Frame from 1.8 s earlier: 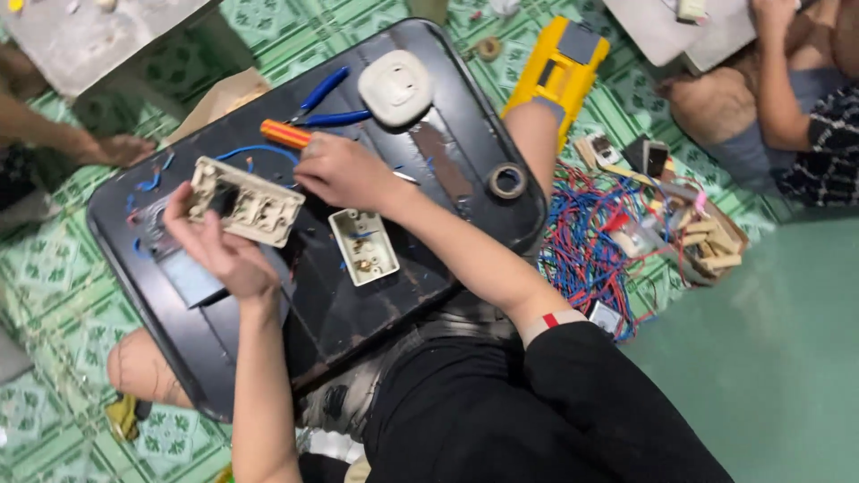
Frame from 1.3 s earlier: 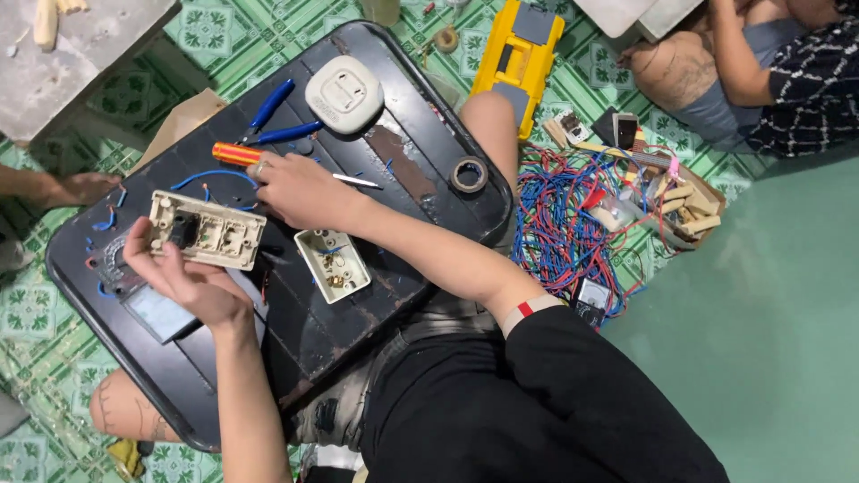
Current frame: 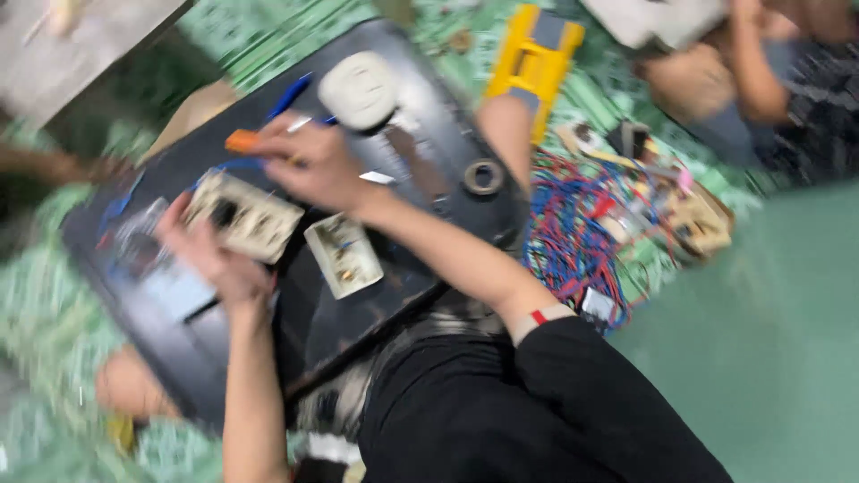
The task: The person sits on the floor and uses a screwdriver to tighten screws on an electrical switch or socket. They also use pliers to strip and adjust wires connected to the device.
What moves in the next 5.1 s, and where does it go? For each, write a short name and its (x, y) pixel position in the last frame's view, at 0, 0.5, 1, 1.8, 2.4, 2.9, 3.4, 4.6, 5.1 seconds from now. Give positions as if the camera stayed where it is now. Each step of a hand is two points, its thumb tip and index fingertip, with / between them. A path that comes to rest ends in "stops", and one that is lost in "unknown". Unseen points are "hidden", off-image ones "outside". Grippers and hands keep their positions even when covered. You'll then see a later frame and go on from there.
cream switch faceplate: (246, 216) (231, 223) (235, 220) (240, 219) (227, 222) (216, 221) stops
short blue wire: hidden hidden (225, 189) (215, 207) (211, 212) (216, 209) (221, 208) (242, 210) (237, 216)
left hand: (207, 217)/(185, 201) (193, 223)/(184, 200) (235, 214)/(206, 198) (238, 213)/(211, 198) (219, 216)/(198, 200) (219, 220)/(191, 202) (217, 223)/(184, 201) (230, 220)/(216, 206) (235, 215)/(217, 210)
right hand: (263, 159)/(246, 145) (247, 160)/(246, 155) (236, 186)/(239, 181) (232, 207)/(226, 214) (232, 214)/(226, 220) (239, 206)/(234, 213) (236, 208)/(237, 213) (225, 211)/(218, 210) (218, 215)/(215, 213)

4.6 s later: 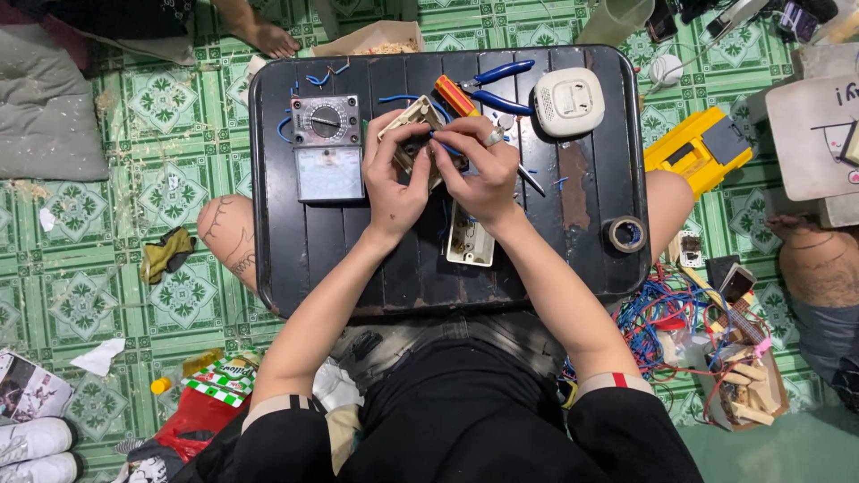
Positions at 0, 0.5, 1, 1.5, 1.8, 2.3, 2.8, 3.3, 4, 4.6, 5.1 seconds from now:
red and yellow screwdriver: (471, 114) (471, 114) (471, 114) (471, 114) (464, 114) (511, 62) (550, 68) (561, 64) (534, 147) (510, 176) (496, 190)
short blue wire: (446, 145) (437, 147) (433, 147) (399, 125) (404, 124) (407, 124) (416, 129) (407, 118) (389, 105) hidden hidden
left hand: (424, 146)/(426, 129) (429, 145)/(424, 132) (425, 139)/(423, 129) (406, 122)/(406, 124) (409, 126)/(403, 130) (412, 128)/(405, 130) (416, 131)/(416, 128) (407, 127)/(404, 121) (391, 118)/(384, 104) (383, 116)/(379, 104) (380, 115)/(376, 103)
right hand: (436, 138)/(435, 134) (430, 138)/(430, 135) (422, 148)/(426, 134) (460, 126)/(477, 111) (484, 141)/(481, 128) (508, 88)/(503, 84) (555, 77)/(534, 73) (549, 82)/(540, 73) (498, 134)/(530, 132) (479, 158)/(510, 161) (469, 174)/(498, 176)

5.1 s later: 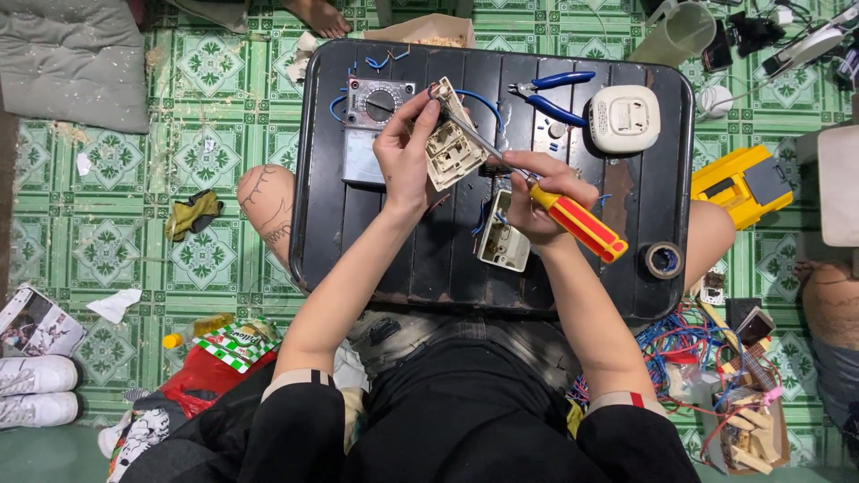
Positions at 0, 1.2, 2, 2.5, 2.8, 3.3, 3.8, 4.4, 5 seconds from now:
cream switch faceplate: (451, 134) (435, 126) (422, 124) (437, 185) (441, 212) (454, 221) (443, 217) stops
red and yellow screwdriver: (544, 197) (553, 158) (548, 133) (549, 178) (556, 186) (546, 186) (539, 189) (542, 185) (565, 180)
short blue wire: hidden hidden hidden hidden (451, 182) (447, 197) (445, 201) stops
left hand: (433, 107)/(430, 94) (419, 100)/(412, 90) (416, 99)/(407, 90) (437, 173)/(426, 172) (445, 190)/(447, 188) (441, 218)/(430, 206) (285, 213)/(288, 194) (274, 263)/(290, 284) (428, 255)/(439, 192)
right hand: (518, 177)/(548, 183) (532, 156)/(546, 145) (550, 153)/(583, 131) (551, 184)/(549, 169) (568, 187)/(554, 179) (553, 186)/(544, 178) (546, 189)/(537, 183) (553, 181)/(539, 177) (566, 182)/(560, 177)

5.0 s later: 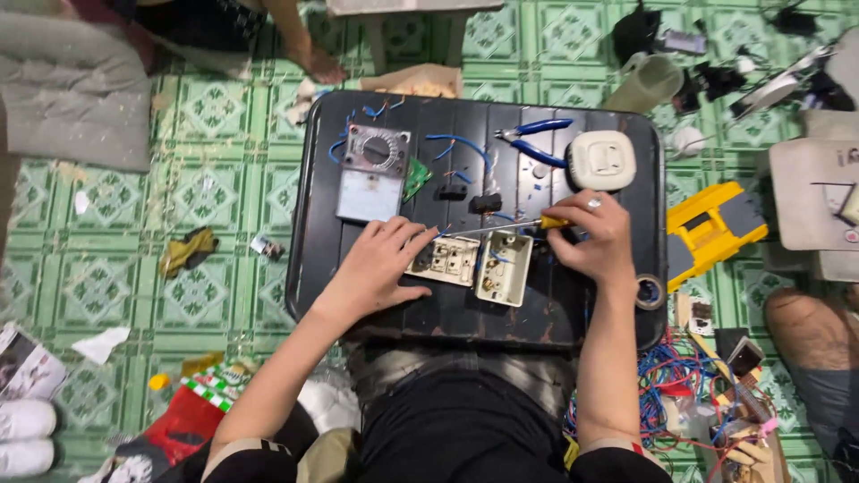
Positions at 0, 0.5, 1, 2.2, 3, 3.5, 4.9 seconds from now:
cream switch faceplate: (440, 258) (437, 255) (456, 167) (438, 182) (441, 189) stops
red and yellow screwdriver: (550, 221) (560, 220) (591, 153) (560, 186) (549, 191) stops
short blue wire: (437, 241) (433, 242) (437, 158) (427, 155) (435, 162) (435, 160) (437, 168)
left hand: (424, 292)/(434, 233) (430, 284)/(432, 238) (455, 204)/(446, 137) (412, 151)/(429, 148) (422, 155)/(431, 158) (421, 154)/(427, 157) (425, 162)/(432, 165)
right hand: (551, 222)/(545, 219) (560, 225)/(554, 214) (576, 164)/(593, 139) (555, 190)/(558, 179) (547, 191)/(545, 190) (546, 189)/(543, 190) (539, 202)/(545, 190)

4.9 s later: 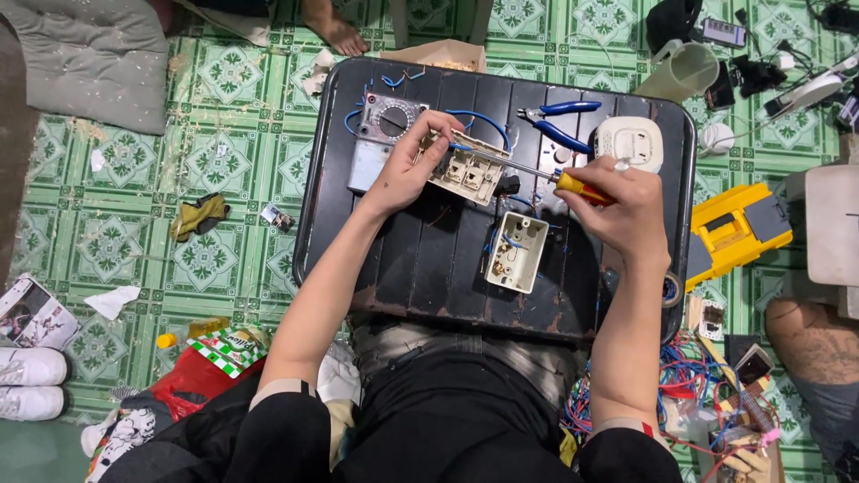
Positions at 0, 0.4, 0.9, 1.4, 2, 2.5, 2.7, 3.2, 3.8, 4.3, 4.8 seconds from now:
red and yellow screwdriver: (566, 181) (571, 186) (566, 185) (568, 179) (568, 165) (566, 174) (566, 170) (560, 167) (565, 171) (560, 165) (567, 163)
right hand: (562, 190)/(569, 178) (558, 191)/(569, 175) (555, 190)/(570, 172) (555, 193)/(574, 163) (567, 168)/(572, 159) (555, 193)/(579, 160) (563, 185)/(591, 147) (561, 177)/(582, 157) (568, 185)/(591, 164) (570, 179)/(589, 160) (578, 172)/(589, 164)

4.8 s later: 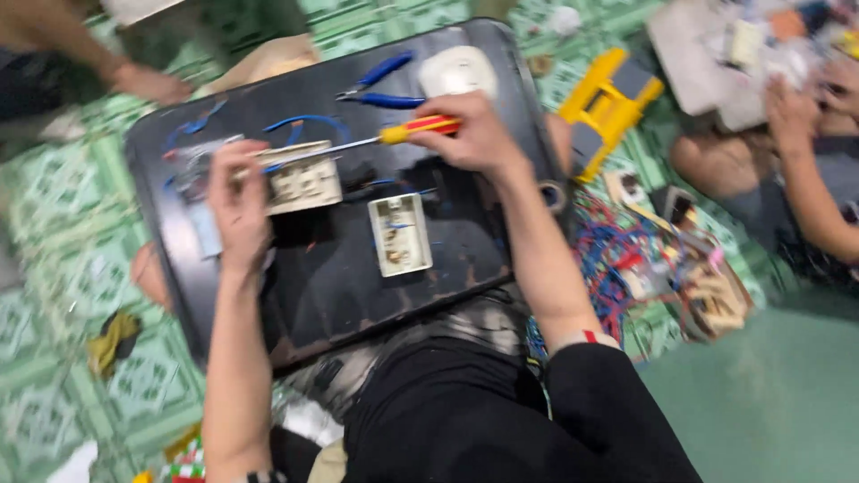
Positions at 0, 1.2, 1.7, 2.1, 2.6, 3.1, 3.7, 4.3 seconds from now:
red and yellow screwdriver: (393, 134) (399, 139) (400, 142) (405, 148) stops
short blue wire: (272, 168) (276, 165) (280, 172) (276, 179) (263, 181) (263, 177) (271, 183) (263, 190)
left hand: (257, 164)/(263, 171) (259, 163)/(249, 150) (262, 170)/(259, 155) (261, 177)/(254, 158) (259, 185)/(257, 167) (268, 198)/(244, 161) (271, 207)/(244, 174) (267, 203)/(230, 171)
right hand: (408, 138)/(414, 124) (402, 164)/(408, 128) (405, 157)/(407, 132) (410, 174)/(403, 132) (410, 161)/(408, 133) (409, 169)/(408, 140) (411, 158)/(401, 139) (409, 163)/(408, 142)

